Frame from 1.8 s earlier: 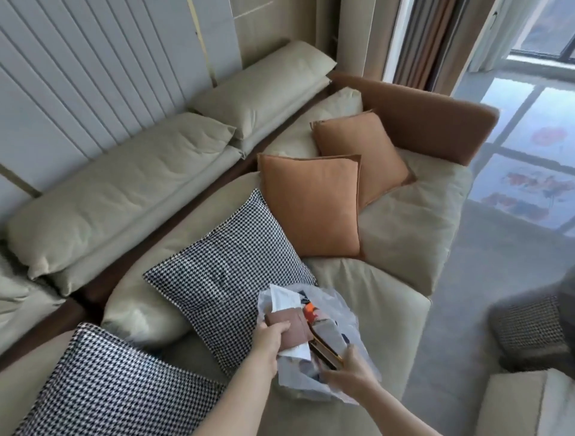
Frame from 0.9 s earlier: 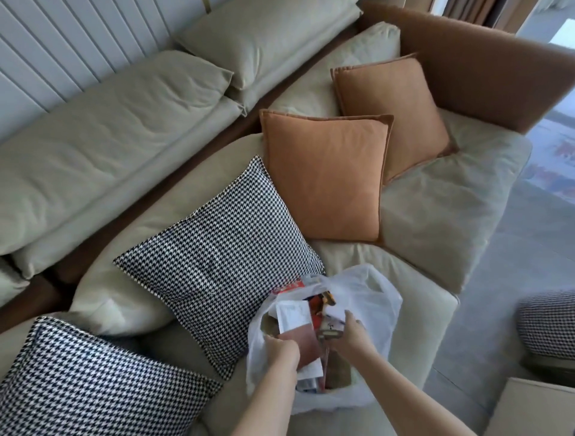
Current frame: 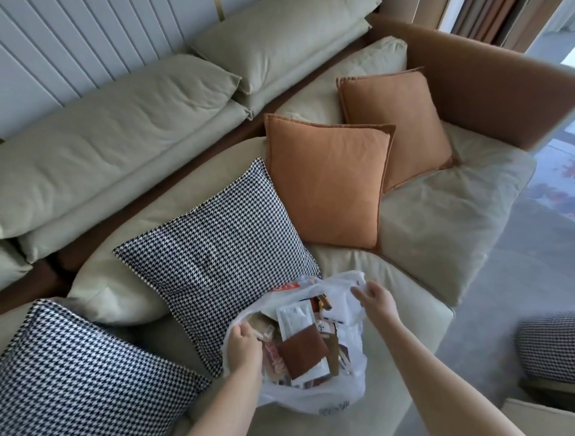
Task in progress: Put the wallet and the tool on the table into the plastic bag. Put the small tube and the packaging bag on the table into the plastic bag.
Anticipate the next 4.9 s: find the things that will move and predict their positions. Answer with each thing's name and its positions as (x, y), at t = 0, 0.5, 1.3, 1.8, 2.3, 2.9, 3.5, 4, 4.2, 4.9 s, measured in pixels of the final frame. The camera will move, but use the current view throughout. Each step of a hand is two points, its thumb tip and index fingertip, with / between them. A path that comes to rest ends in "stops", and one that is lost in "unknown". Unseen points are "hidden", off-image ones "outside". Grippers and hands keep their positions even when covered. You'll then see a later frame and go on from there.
white plastic bag: (301, 346) (302, 334) (311, 346) (315, 320) stops
left hand: (242, 320)/(244, 324) (254, 324)/(246, 321) outside unknown
right hand: (352, 288)/(359, 297) (367, 284)/(367, 278) outside outside unknown

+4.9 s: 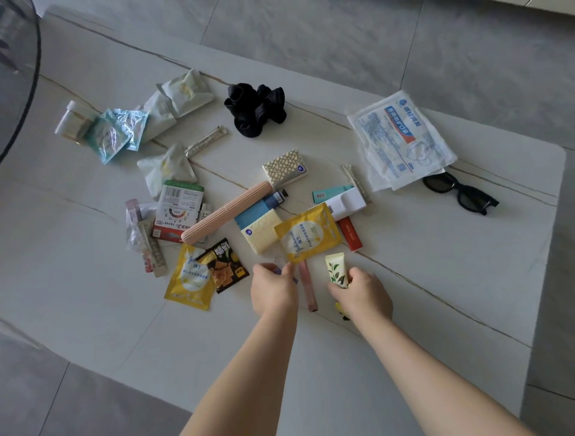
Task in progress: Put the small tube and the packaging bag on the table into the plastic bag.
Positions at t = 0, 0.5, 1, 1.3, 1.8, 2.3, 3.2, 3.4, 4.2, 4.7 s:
purple battery pack: (299, 285) (293, 286) (307, 316) (317, 338) outside hidden hidden hidden hidden hidden
yellow battery pack: (341, 308) (340, 316) (369, 327) (378, 346) outside hidden hidden hidden hidden hidden
leaf-patterned hand cream tube: (338, 274) (339, 277) (369, 286) (367, 299) outside hidden hidden hidden hidden hidden
slim pink stick packet: (307, 286) (307, 286) (320, 282) (324, 322) hidden hidden hidden hidden hidden hidden
left hand: (286, 259)/(278, 269) (302, 275)/(288, 274) (314, 281)/(307, 283) (321, 304)/(321, 319) outside unknown
right hand: (332, 280)/(346, 286) (330, 286)/(335, 290) (359, 298)/(365, 304) (351, 307)/(357, 313) outside unknown

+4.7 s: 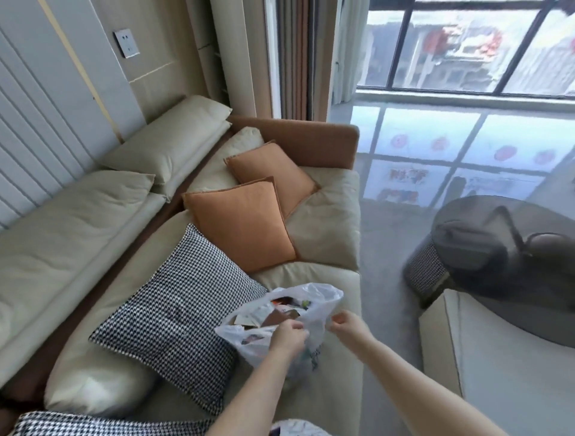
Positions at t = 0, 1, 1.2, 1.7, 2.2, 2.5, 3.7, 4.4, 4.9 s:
white plastic bag: (283, 331) (303, 325) stops
left hand: (307, 332)/(309, 327) outside outside outside outside outside outside outside outside
right hand: (330, 327)/(329, 326) outside outside outside outside outside outside outside outside

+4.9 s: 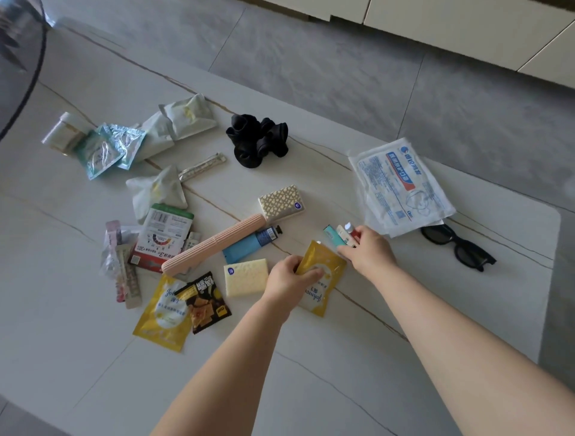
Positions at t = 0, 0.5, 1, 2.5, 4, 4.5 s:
yellow pouch: (319, 277) (302, 383) hidden hidden hidden hidden
red lighter: (353, 234) (433, 360) hidden hidden hidden hidden
teal lighter: (334, 236) (381, 369) hidden hidden hidden hidden
slim beige sachet: (345, 236) (431, 416) hidden hidden hidden hidden
left hand: (323, 267)/(314, 264) (310, 385)/(300, 381) unknown
right hand: (338, 248)/(347, 237) (382, 400)/(375, 393) unknown

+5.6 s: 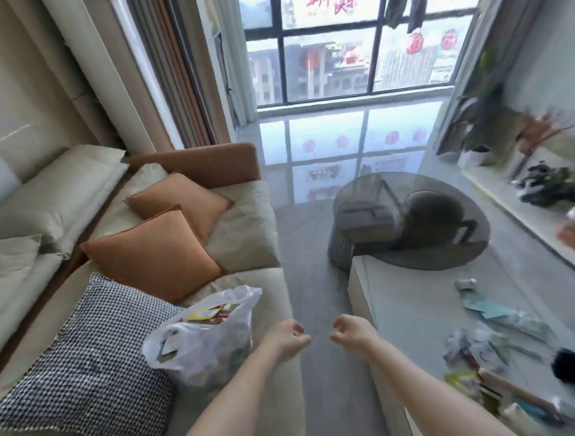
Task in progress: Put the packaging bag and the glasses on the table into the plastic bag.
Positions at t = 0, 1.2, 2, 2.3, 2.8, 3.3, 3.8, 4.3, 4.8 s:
white and blue mask package: hidden outside outside outside outside outside outside (525, 433) outside
left hand: (309, 334)/(303, 330) outside outside outside outside outside outside outside/(514, 429) outside
right hand: (329, 332)/(331, 326) outside outside outside outside outside outside outside outside

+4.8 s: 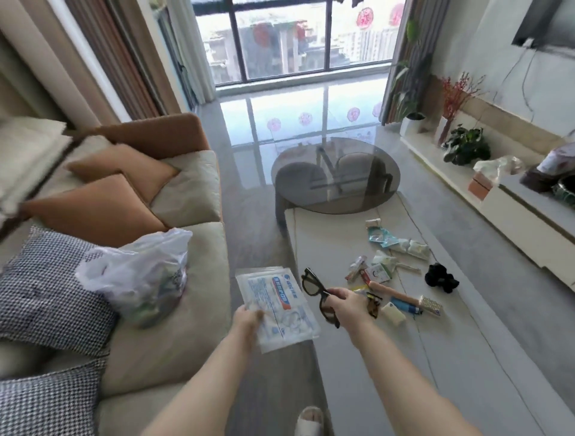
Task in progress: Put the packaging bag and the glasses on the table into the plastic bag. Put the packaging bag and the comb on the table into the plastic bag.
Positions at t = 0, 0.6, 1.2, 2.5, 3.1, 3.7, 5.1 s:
white plastic bag: (142, 277) (142, 277) (142, 277) (142, 277) (119, 249) (127, 235) hidden
white and blue mask package: (278, 307) (132, 281) (61, 240) (132, 252) (135, 252) (135, 252) hidden
black sunglasses: (321, 297) (170, 250) (121, 219) (141, 230) (130, 225) hidden hidden
left hand: (261, 312)/(266, 307) (113, 292)/(118, 288) (41, 248)/(48, 246) (105, 263)/(103, 263) (117, 241)/(120, 238) (234, 234)/(231, 242) (356, 291)/(354, 284)
right hand: (326, 302)/(320, 295) (186, 258)/(178, 254) (140, 219)/(130, 220) (155, 236)/(151, 239) (153, 235)/(155, 236) (258, 239)/(262, 242) (370, 296)/(380, 301)

